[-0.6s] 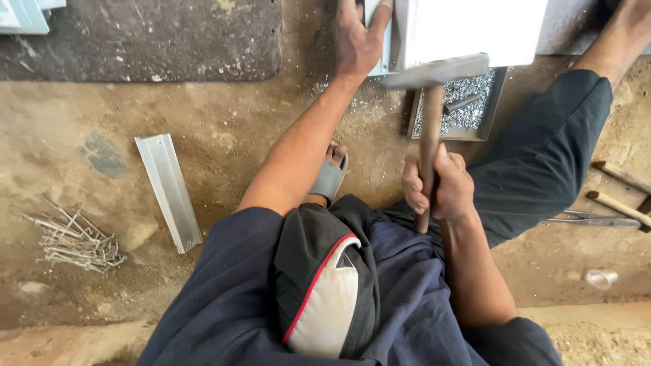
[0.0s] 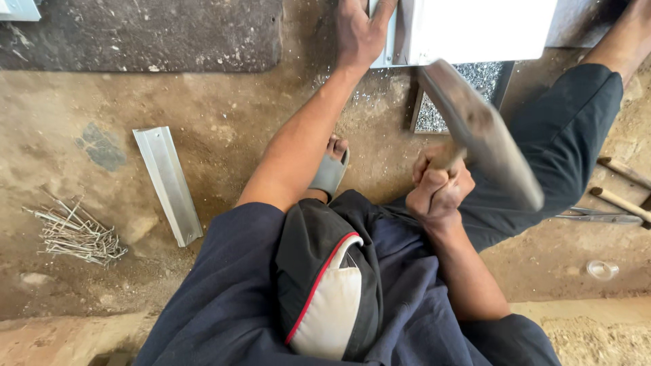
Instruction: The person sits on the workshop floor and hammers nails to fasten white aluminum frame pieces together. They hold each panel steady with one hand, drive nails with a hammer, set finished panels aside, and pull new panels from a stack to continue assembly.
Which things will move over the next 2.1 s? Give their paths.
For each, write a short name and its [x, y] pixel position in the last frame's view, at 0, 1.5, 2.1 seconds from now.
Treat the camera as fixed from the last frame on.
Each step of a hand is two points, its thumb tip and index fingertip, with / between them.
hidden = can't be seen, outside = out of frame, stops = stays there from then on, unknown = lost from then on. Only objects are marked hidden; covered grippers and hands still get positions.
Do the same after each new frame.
wooden-handled hammer: [460, 147] [395, 146] [395, 146]
white aluminum panel with frame edge: [468, 30] [447, 45] outside
left hand: outside outside [407, 70]/[420, 29]
right hand: [433, 144]/[419, 151] [428, 125]/[433, 123] [435, 101]/[432, 103]

